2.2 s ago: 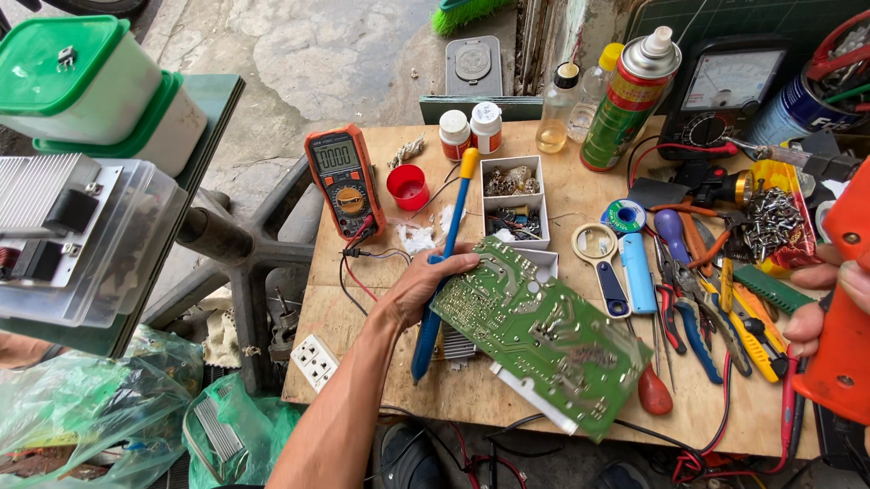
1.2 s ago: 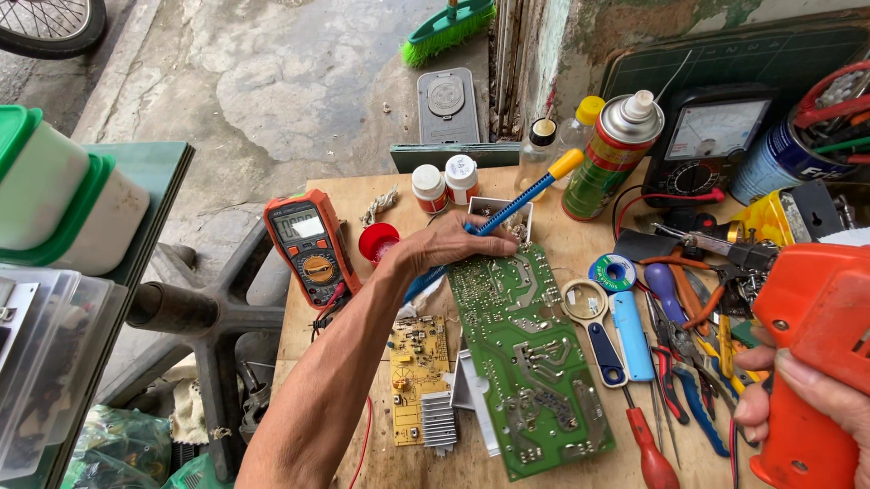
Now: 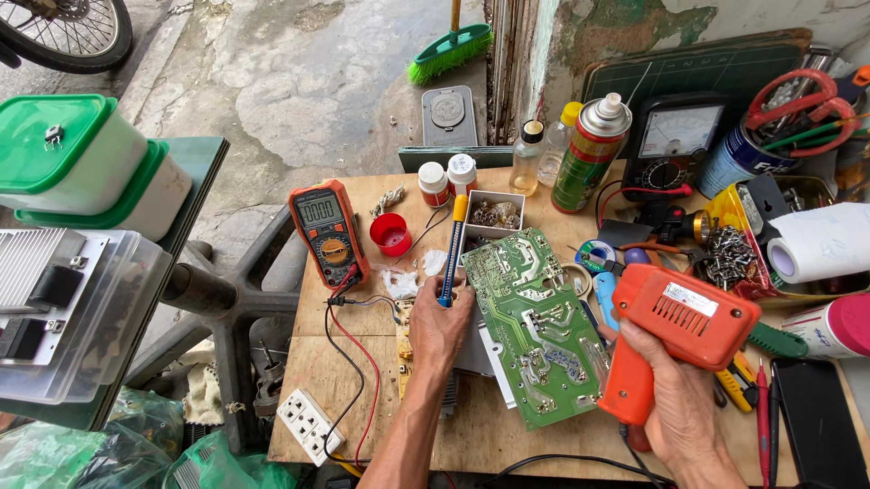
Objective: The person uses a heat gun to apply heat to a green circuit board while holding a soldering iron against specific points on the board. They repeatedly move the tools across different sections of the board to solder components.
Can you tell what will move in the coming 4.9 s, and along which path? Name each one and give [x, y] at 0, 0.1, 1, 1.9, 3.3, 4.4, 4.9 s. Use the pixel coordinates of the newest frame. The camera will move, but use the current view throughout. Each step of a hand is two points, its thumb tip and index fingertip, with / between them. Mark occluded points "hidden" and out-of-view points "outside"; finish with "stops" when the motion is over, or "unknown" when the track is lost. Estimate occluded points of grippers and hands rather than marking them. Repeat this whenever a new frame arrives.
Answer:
green circuit board: [536, 326] [536, 326] [505, 317] [545, 369] stops
blue and yellow desoldering pump: [449, 283] [449, 286] [436, 313] [405, 380] [427, 298] [357, 327] [356, 325]
orange soldering gun: [673, 326] [664, 331] [643, 331] [663, 371] [631, 368] [536, 184] [533, 193]
left hand: [467, 289]/[460, 286] [468, 292]/[465, 295] [472, 296]/[464, 291] [422, 341]/[430, 348] [467, 273]/[443, 263] [376, 296]/[362, 288] [380, 293]/[359, 289]
right hand: [629, 326]/[640, 298] [627, 330]/[634, 300] [601, 331]/[597, 305] [616, 397]/[614, 399] [593, 399]/[596, 377] [517, 222]/[530, 246] [514, 227]/[533, 258]

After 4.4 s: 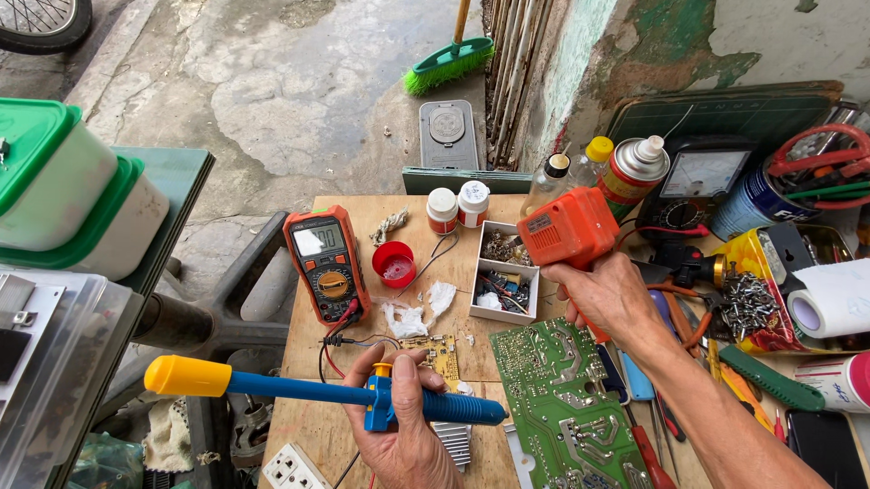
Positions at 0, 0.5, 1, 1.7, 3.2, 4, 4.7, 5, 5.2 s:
blue and yellow desoldering pump: [377, 398] [375, 395] [347, 402] [384, 391] [402, 373] [401, 372] [406, 371] stops
orange soldering gun: [571, 231] [563, 238] [674, 283] [684, 443] [659, 431] [654, 424] stops
left hand: [400, 362]/[380, 347] [403, 357]/[376, 348] [382, 349]/[366, 358] [406, 338]/[398, 345] [427, 325]/[408, 335] [425, 326]/[408, 337] [432, 326]/[417, 335] stops
right hand: [548, 271]/[561, 298] [541, 274]/[560, 308] [625, 316]/[618, 314] [642, 483]/[627, 464] [620, 454]/[624, 410] [614, 447]/[613, 437] [614, 449]/[613, 441] [614, 452]/[612, 442] [613, 452]/[609, 436]

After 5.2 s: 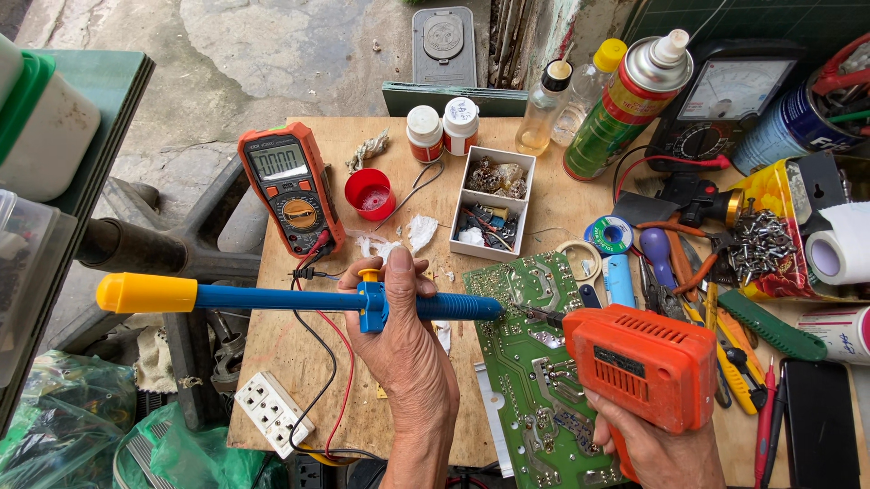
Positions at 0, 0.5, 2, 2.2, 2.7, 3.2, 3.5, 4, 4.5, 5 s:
blue and yellow desoldering pump: [366, 303] [365, 301] [370, 294] [372, 293] [376, 288] [369, 285] [380, 283] [382, 281] [391, 277] [304, 293]
orange soldering gun: [640, 368] [644, 368] [644, 366] [643, 366] [643, 363] [644, 365] [645, 366] [647, 368] [643, 370] [707, 375]
left hand: [396, 256]/[379, 263] [393, 254]/[375, 260] [397, 250]/[382, 256] [399, 249]/[384, 255] [405, 246]/[385, 249] [396, 239]/[383, 245] [409, 241]/[392, 247] [412, 241]/[397, 248] [425, 235]/[410, 249] [326, 239]/[309, 228]
right hand: [594, 394]/[592, 378] [594, 389]/[592, 394] [597, 388]/[591, 376] [596, 387]/[591, 388] [596, 386]/[590, 387] [599, 385]/[591, 384] [599, 389]/[589, 391] [601, 390]/[592, 380] [599, 395]/[590, 380] [647, 383]/[632, 370]

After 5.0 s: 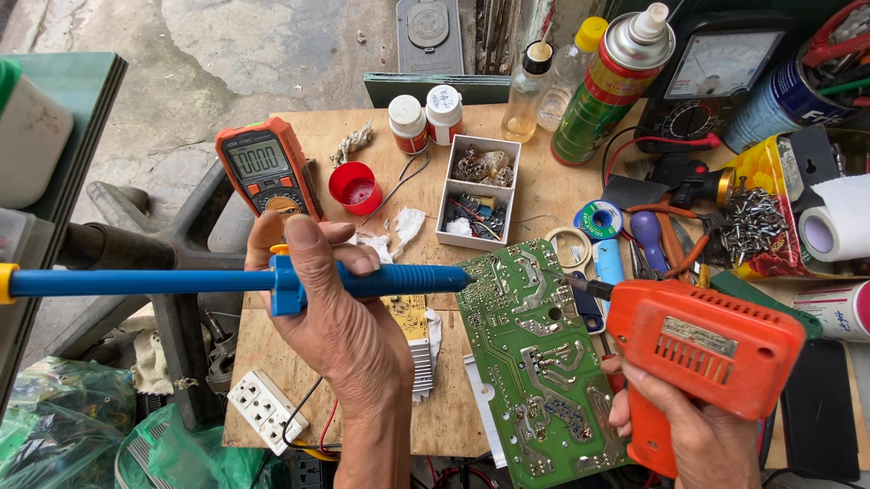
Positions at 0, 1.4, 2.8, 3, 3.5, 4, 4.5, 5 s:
blue and yellow desoldering pump: [281, 283] [23, 400] [50, 401] [171, 375] [293, 252] [302, 267] [295, 276] [297, 278]
orange soldering gun: [696, 350] [604, 197] [556, 126] [640, 205] [643, 327] [634, 335] stops
left hand: [300, 227]/[285, 217] [66, 334]/[89, 301] [97, 342]/[108, 336] [183, 319]/[198, 322] [328, 200]/[319, 217] [336, 211]/[325, 233] [327, 222]/[319, 243] [328, 226]/[317, 244]
right hand: [636, 362]/[622, 349] [561, 258]/[565, 284] [525, 185]/[534, 216] [583, 252]/[584, 257] [594, 357]/[585, 360] [588, 363]/[583, 365] stops

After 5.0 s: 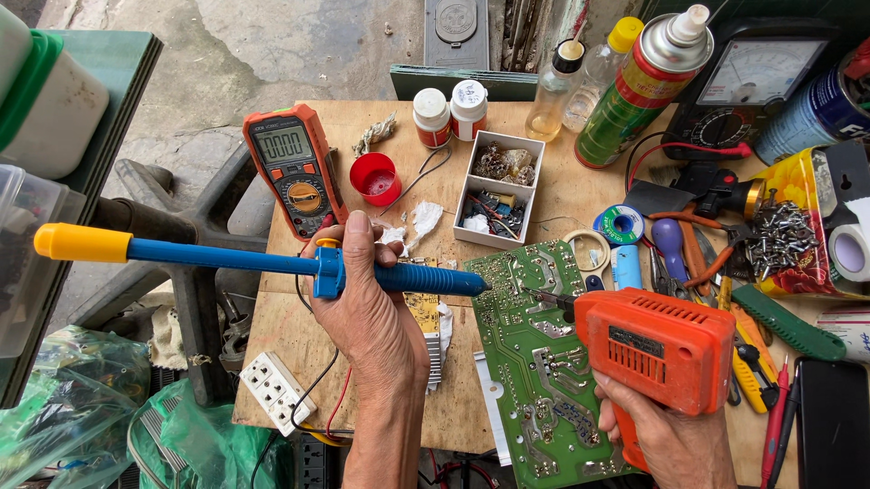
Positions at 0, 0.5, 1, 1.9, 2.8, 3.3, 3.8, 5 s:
blue and yellow desoldering pump: [322, 269] [328, 268] [328, 267] [332, 267] [339, 262] [352, 255] [357, 251] [367, 244]
left hand: [356, 220]/[343, 236] [359, 219]/[350, 237] [359, 218]/[347, 234] [362, 218]/[353, 233] [369, 213]/[362, 227] [383, 206]/[370, 223] [388, 203]/[376, 218] [397, 200]/[385, 212]

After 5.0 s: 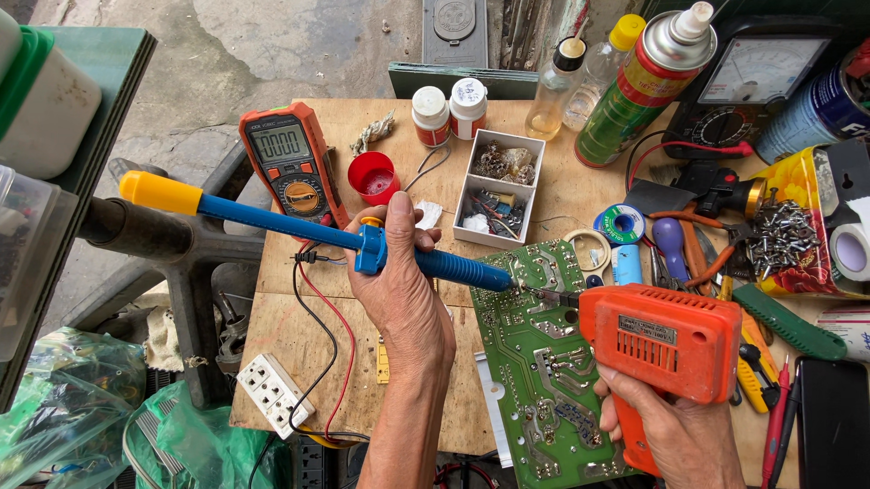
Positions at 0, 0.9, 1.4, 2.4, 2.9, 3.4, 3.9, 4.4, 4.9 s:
blue and yellow desoldering pump: [366, 246] [372, 243] [383, 236] [417, 216] [423, 222] [506, 408] outside [585, 484] [433, 349]
orange soldering gun: [659, 344] [659, 342] [659, 343] [652, 345] [680, 352] outside [711, 426] [723, 402] [780, 362]
left hand: [396, 201]/[384, 213] [402, 200]/[389, 212] [419, 196]/[406, 205] [460, 176]/[440, 193] [489, 199]/[446, 184] [487, 380]/[493, 394] [552, 488]/[572, 455] outside/[597, 423] [477, 376]/[447, 326]
right hand: [609, 365]/[595, 370] [607, 364]/[597, 367] [607, 365]/[596, 363] [604, 370]/[591, 360] [623, 369]/[609, 368] [809, 361]/[802, 312] [622, 439]/[604, 400] [629, 419]/[609, 388] [697, 383]/[684, 362]

